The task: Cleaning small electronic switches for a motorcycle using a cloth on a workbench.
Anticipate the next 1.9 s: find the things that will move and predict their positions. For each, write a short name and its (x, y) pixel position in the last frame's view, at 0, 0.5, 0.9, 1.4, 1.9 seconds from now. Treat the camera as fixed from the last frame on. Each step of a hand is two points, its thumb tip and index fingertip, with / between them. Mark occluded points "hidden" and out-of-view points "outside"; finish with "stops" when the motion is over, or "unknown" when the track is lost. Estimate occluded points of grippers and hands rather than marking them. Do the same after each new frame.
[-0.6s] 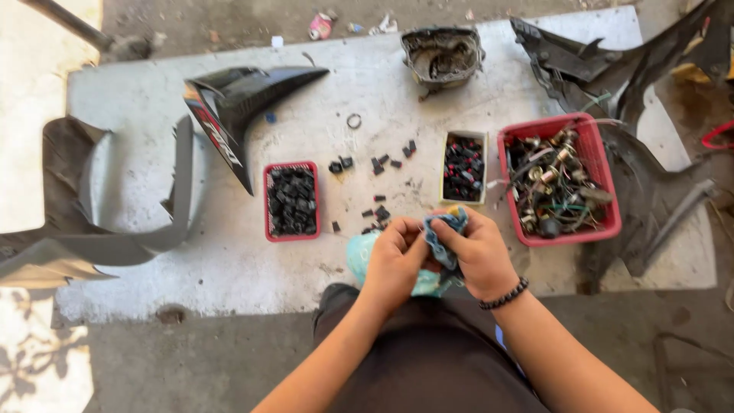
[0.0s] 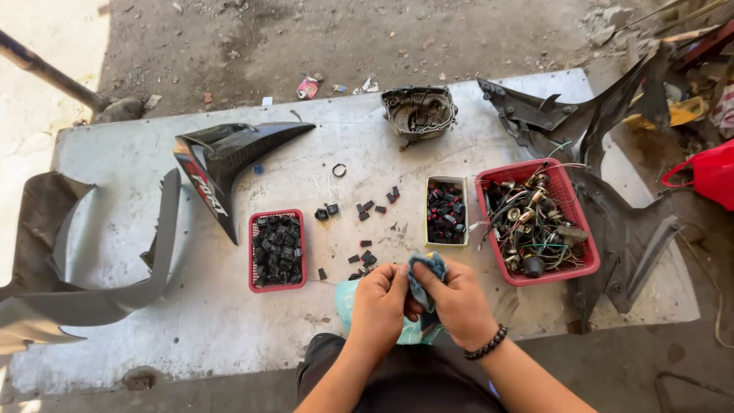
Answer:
blue cleaning cloth: (425, 279) (430, 276) (430, 274) (431, 265) (423, 272)
left hand: (405, 271)/(413, 281) (405, 273)/(414, 285) (405, 269)/(416, 284) (400, 265)/(414, 281) (390, 262)/(403, 272)
right hand: (418, 269)/(416, 284) (418, 271)/(415, 280) (419, 259)/(417, 274) (421, 251)/(409, 251) (433, 249)/(423, 249)

